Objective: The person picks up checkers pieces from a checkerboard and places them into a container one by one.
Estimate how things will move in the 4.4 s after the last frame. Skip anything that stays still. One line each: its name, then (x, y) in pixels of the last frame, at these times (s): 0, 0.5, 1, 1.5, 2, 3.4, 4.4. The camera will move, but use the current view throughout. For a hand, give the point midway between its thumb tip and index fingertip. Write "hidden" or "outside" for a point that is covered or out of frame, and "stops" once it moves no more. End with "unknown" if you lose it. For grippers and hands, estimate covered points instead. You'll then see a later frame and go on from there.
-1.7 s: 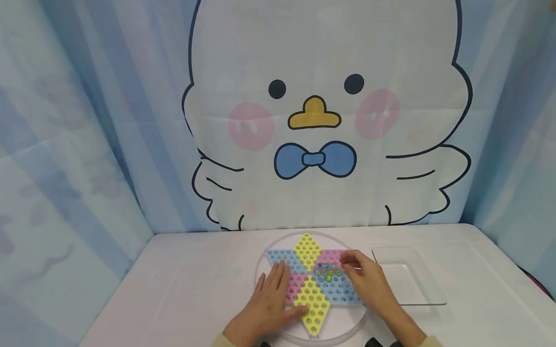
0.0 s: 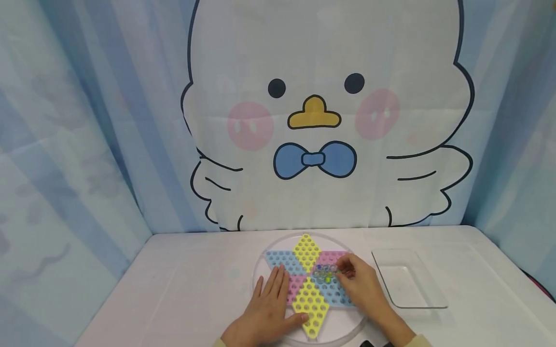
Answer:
clear green glass marble: (338, 274) (339, 269) (345, 259) (363, 248) (381, 247) (387, 273) (384, 277)
right hand: (337, 268) (339, 263) (345, 255) (365, 244) (382, 241) (388, 267) (388, 251)

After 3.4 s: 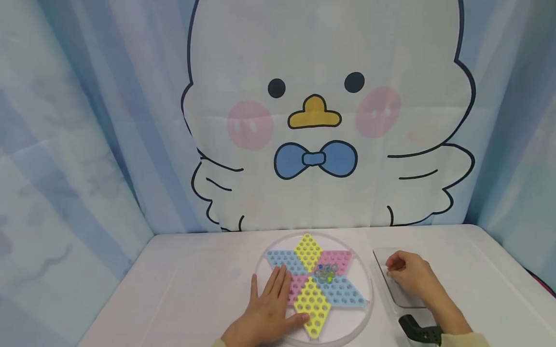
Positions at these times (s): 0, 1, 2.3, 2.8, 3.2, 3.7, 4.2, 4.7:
clear green glass marble: (388, 273) (395, 298) stops
right hand: (389, 267) (389, 251) (353, 257) (339, 260) (337, 261) (334, 263) (334, 262) (338, 254)

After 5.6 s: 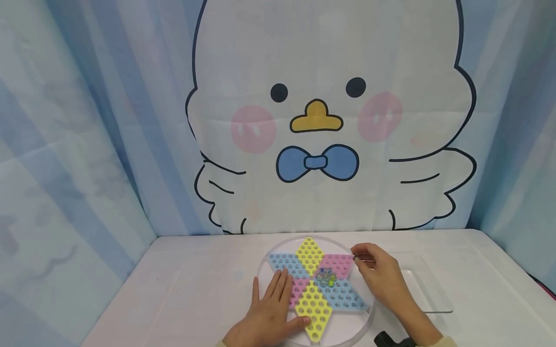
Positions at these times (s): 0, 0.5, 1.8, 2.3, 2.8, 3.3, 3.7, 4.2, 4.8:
clear glass marble: (355, 258) (376, 258) (392, 274) (392, 278) (390, 281) hidden hidden hidden hidden
right hand: (355, 253) (375, 253) (391, 268) (392, 273) (392, 273) (387, 259) (373, 258) (355, 260) (341, 266)

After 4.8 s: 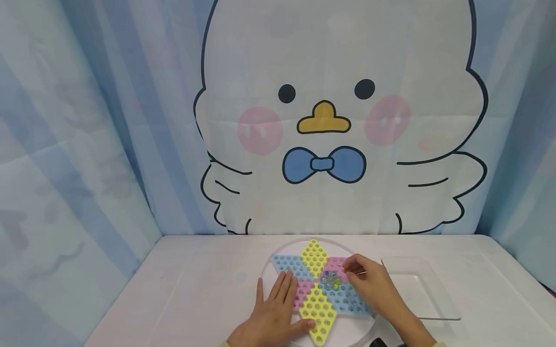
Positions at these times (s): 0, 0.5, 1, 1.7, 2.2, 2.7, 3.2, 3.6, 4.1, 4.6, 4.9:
yellow glass marble: (340, 280) (340, 280) (339, 279) (339, 280) (339, 278) (340, 275) (342, 271) (344, 268) (353, 266) (367, 264) (376, 263)
right hand: (346, 269) (339, 272) (337, 275) (338, 277) (339, 275) (340, 271) (343, 267) (345, 266) (354, 263) (367, 261) (377, 259)

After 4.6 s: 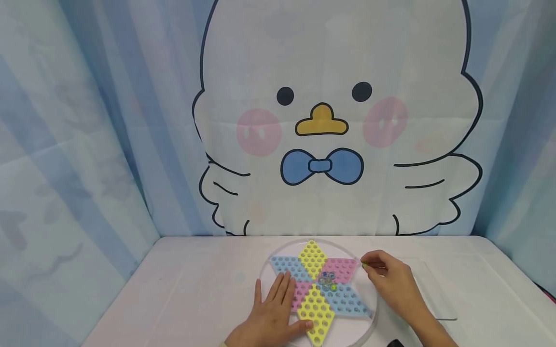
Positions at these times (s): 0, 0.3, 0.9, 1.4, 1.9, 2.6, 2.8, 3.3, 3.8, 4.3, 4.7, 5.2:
yellow glass marble: (364, 265) (374, 264) (389, 265) (393, 274) (394, 282) (393, 287) (393, 287) hidden hidden hidden hidden hidden
right hand: (364, 262) (374, 260) (387, 261) (392, 270) (393, 279) (395, 275) (395, 270) (382, 259) (358, 263) (341, 270) (337, 276) (333, 281)

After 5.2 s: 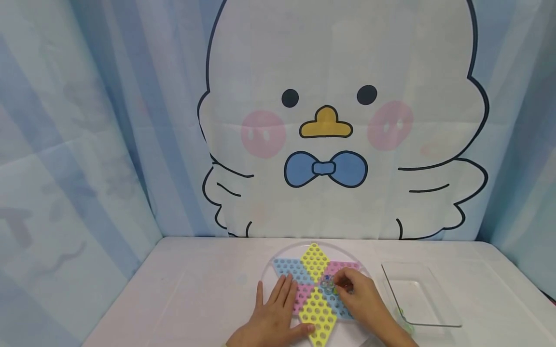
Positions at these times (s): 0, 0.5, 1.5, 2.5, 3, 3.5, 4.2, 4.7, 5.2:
yellow-green glass marble: (336, 289) (336, 290) (341, 285) (356, 275) (373, 274) (388, 274) (397, 280) (401, 286) (400, 289)
right hand: (335, 285) (334, 286) (339, 281) (353, 270) (370, 269) (385, 269) (395, 275) (399, 281) (399, 285)

